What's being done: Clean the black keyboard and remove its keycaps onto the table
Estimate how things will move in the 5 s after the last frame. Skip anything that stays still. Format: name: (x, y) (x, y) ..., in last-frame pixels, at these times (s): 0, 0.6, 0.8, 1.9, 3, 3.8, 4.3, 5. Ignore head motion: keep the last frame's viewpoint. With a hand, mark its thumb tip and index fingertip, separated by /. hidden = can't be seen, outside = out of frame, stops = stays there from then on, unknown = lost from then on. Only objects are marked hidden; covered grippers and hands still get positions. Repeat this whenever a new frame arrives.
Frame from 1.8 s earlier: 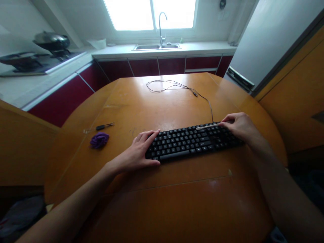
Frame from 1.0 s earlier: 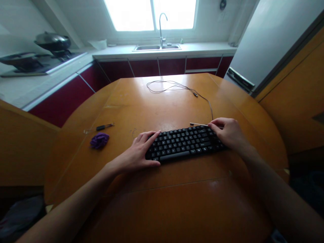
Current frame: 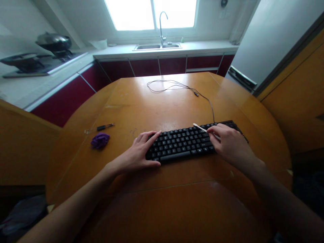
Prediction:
white toothbrush: (204, 130) (202, 134) (201, 131) (208, 130) (209, 137) (216, 127) (217, 130) (215, 132)
right hand: (211, 134)/(208, 136) (209, 143)/(205, 142) (207, 140)/(203, 138) (214, 135)/(209, 134) (215, 144)/(209, 139) (226, 127)/(222, 127) (227, 134)/(223, 135) (219, 138)/(218, 145)

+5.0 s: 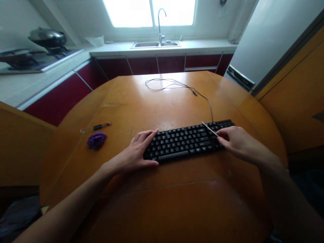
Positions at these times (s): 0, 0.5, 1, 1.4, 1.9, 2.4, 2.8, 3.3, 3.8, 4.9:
white toothbrush: (213, 132) (211, 132) (210, 128) (210, 128) (202, 131) (215, 125) (212, 124) (216, 132) (214, 126) (214, 127)
right hand: (217, 138)/(216, 144) (216, 140)/(216, 145) (217, 133)/(213, 135) (214, 132)/(211, 134) (209, 135)/(204, 136) (222, 127)/(218, 129) (218, 127)/(215, 126) (222, 138)/(215, 134) (219, 132)/(214, 130) (219, 132)/(214, 129)

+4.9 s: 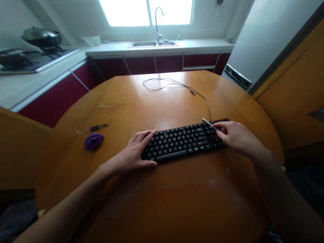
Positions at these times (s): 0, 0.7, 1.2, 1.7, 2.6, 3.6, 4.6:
white toothbrush: (212, 126) (215, 121) (222, 123) (219, 128) (224, 124) (211, 135) (218, 125)
right hand: (217, 131)/(213, 128) (222, 125)/(218, 125) (229, 126)/(226, 126) (224, 134)/(222, 134) (229, 128)/(228, 130) (209, 140)/(209, 140) (224, 126)/(227, 130)

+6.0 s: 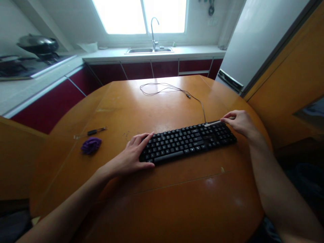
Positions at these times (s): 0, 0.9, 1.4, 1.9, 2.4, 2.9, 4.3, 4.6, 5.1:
white toothbrush: (216, 122) (209, 124) (209, 129) (212, 135) (217, 128) (216, 127) (209, 130) (212, 135) (212, 135)
right hand: (221, 119)/(223, 120) (215, 123)/(216, 125) (216, 130)/(218, 133) (217, 138)/(223, 142) (223, 129)/(225, 131) (220, 127)/(222, 128) (212, 134)/(220, 141) (215, 142)/(224, 148) (214, 140)/(222, 146)

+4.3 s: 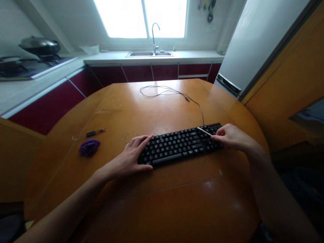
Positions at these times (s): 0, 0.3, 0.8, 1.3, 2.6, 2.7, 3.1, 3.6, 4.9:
white toothbrush: (207, 133) (211, 138) (211, 138) (214, 134) (210, 129) (209, 130) (216, 132) (221, 135) (220, 124)
right hand: (211, 137)/(219, 144) (214, 145)/(222, 150) (212, 143)/(220, 149) (215, 141)/(222, 147) (217, 130)/(216, 131) (215, 131)/(215, 132) (221, 132)/(222, 135) (226, 136)/(229, 137) (226, 125)/(227, 127)

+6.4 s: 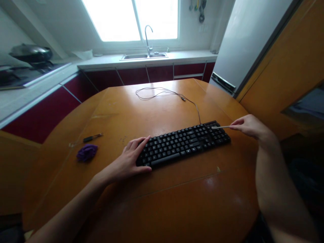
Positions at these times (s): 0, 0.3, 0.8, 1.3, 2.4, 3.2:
white toothbrush: (224, 127) (218, 127) (219, 126) (217, 126) (221, 124) (222, 127)
right hand: (227, 127)/(229, 128) (222, 125)/(224, 127) (222, 124)/(225, 124) (221, 123)/(224, 124) (223, 123)/(226, 124) (224, 125)/(227, 126)

